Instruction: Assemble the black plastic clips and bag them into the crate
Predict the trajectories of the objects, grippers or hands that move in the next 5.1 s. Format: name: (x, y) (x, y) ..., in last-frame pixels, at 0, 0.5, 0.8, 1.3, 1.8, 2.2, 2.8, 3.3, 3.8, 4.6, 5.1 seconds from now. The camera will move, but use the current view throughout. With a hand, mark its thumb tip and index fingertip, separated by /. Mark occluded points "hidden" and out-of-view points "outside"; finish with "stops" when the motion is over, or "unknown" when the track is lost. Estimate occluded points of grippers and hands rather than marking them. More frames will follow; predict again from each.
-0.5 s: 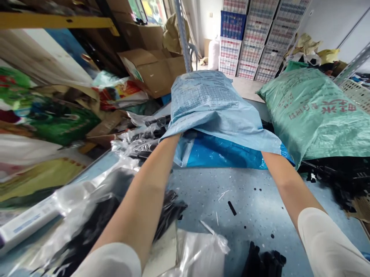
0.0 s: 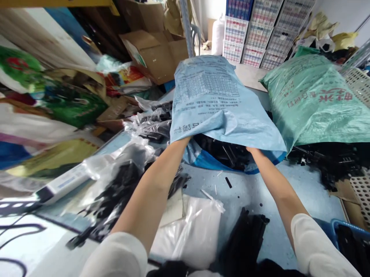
black plastic clip: hidden hidden hidden hidden hidden (227, 243) (229, 231) (247, 242) hidden hidden hidden
shiny black plastic clip: hidden hidden hidden (258, 177) (258, 177) (258, 177) (258, 177) (256, 173) (299, 276) stops
black plastic clip set: hidden hidden hidden hidden hidden hidden hidden hidden (234, 226) (225, 234) (230, 245)

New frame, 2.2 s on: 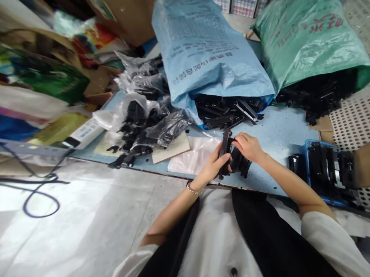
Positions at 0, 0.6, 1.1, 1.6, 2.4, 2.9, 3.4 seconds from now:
black plastic clip: (225, 152) (226, 146) (242, 163) hidden hidden hidden hidden
shiny black plastic clip: (247, 110) (247, 110) (246, 111) (274, 158) stops
black plastic clip set: hidden hidden hidden (229, 141) (222, 142) (226, 149) (223, 147)
left hand: (230, 154)/(229, 142) (227, 146)/(222, 131) (237, 160)/(239, 150) (227, 134)/(233, 129) (227, 134)/(227, 133) (232, 137)/(232, 139) (230, 142)/(221, 139)
right hand: (233, 142)/(234, 144) (230, 161)/(229, 167) (251, 124)/(253, 115) (236, 148)/(229, 156) (225, 161)/(229, 163) (229, 167)/(232, 164) (228, 159)/(233, 166)

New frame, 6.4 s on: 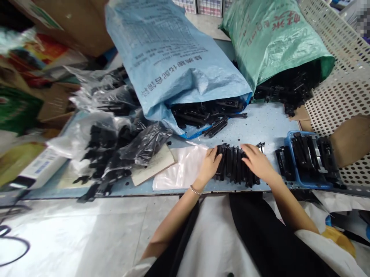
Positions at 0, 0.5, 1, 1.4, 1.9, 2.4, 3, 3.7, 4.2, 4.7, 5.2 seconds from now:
black plastic clip set: (221, 162) (214, 155) (216, 152) (222, 138) (201, 147) (199, 168) (204, 172) (144, 141) (143, 141) hidden hidden
black plastic clip set: hidden hidden hidden hidden (230, 162) (230, 162) (230, 162) (230, 162) (230, 164) (219, 154) (201, 151)
clear plastic bag: hidden hidden hidden (188, 166) (185, 165) (186, 164) (185, 163) (143, 138) (143, 139) hidden hidden
left hand: (220, 154)/(220, 148) (21, 253)/(35, 255) unknown
right hand: (246, 156)/(240, 146) (223, 145)/(215, 147) (226, 141)/(217, 140) (228, 159)/(226, 149) (203, 159)/(203, 160) (216, 170)/(206, 184) (214, 171)/(207, 185) (191, 193)/(185, 184) (234, 157)/(228, 154) (227, 154)/(225, 150) (202, 160)/(204, 161)

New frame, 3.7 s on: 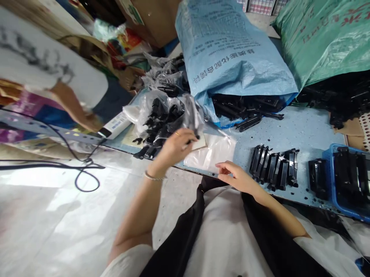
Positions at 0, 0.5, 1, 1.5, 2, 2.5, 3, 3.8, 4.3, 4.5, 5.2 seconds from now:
black plastic clip set: (258, 160) (258, 161) (250, 149) (234, 140) (244, 142) (229, 165) (222, 146) (180, 117) stops
black plastic clip set: hidden hidden hidden (270, 163) (270, 163) (270, 163) (270, 163) (268, 165) (259, 165) (258, 164) (235, 160)
clear plastic bag: hidden (217, 154) (217, 153) (216, 152) (218, 153) (219, 150) (222, 145) (180, 116) stops
left hand: (193, 143)/(197, 142) (211, 149)/(213, 145) (222, 153)/(221, 156) (219, 155)/(218, 154) (210, 158)/(219, 155) (215, 162)/(224, 152) (217, 168)/(226, 163) (219, 154)/(218, 152) (222, 157)/(219, 161) (220, 156)/(221, 156) (220, 166)/(229, 152)
right hand: (219, 176)/(214, 167) (264, 155)/(258, 151) (258, 151)/(256, 146) (234, 150)/(234, 152) (241, 152)/(239, 154) (231, 171)/(228, 173) (227, 170)/(224, 164) (276, 157)/(265, 154) (256, 166)/(261, 154) (259, 172)/(262, 162) (235, 165)/(233, 166)

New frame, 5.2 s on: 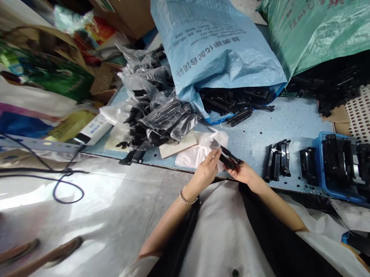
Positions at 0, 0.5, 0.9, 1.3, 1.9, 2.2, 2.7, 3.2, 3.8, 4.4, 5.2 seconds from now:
black plastic clip set: (227, 156) (230, 162) (240, 160) (222, 149) (145, 106) hidden hidden hidden hidden hidden hidden
black plastic clip set: (272, 162) (272, 162) (272, 162) (272, 162) (274, 163) (268, 163) (240, 134) (225, 159) (226, 151) (202, 130) hidden
clear plastic bag: (210, 146) (208, 145) (224, 147) (220, 146) (136, 106) hidden hidden hidden hidden hidden hidden
clear plastic bag: hidden hidden hidden hidden (205, 150) (208, 150) (208, 149) (210, 147) (219, 148) (206, 132) hidden
left hand: (213, 163)/(221, 148) (206, 158)/(206, 140) (226, 171)/(234, 160) (230, 176)/(236, 164) (158, 131)/(156, 117) (220, 153)/(221, 155) (215, 154)/(216, 153) (206, 154)/(211, 142) (201, 164)/(211, 154) (209, 159)/(215, 155) (220, 151)/(217, 151)
right hand: (228, 161)/(227, 161) (234, 171)/(228, 172) (238, 164)/(234, 167) (230, 165)/(226, 159) (278, 164)/(276, 167) (270, 171)/(275, 175) (235, 145)/(231, 148) (228, 167)/(225, 171) (228, 163)/(228, 164) (228, 166)/(225, 160) (291, 151)/(277, 146)

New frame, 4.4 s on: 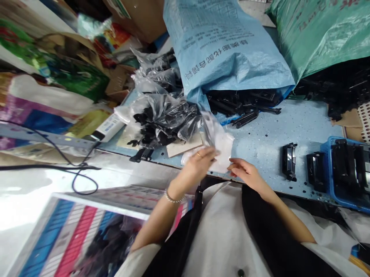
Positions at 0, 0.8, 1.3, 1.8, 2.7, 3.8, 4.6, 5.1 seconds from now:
black plastic clip set: (289, 162) (289, 163) (255, 140) (241, 136) (233, 160) (229, 152) hidden hidden
clear plastic bag: hidden (212, 151) (215, 151) (214, 151) (219, 149) (229, 150) hidden hidden
left hand: (214, 160)/(219, 157) (225, 153)/(221, 153) (221, 152)/(218, 158) (215, 157)/(216, 153) (210, 151)/(216, 141) (233, 184)/(242, 172) unknown
right hand: (232, 168)/(229, 162) (297, 155)/(283, 150) (252, 150)/(247, 152) (239, 146)/(236, 147) (235, 171)/(233, 179) (231, 170)/(233, 173) (222, 169)/(221, 167) (221, 170)/(221, 168)

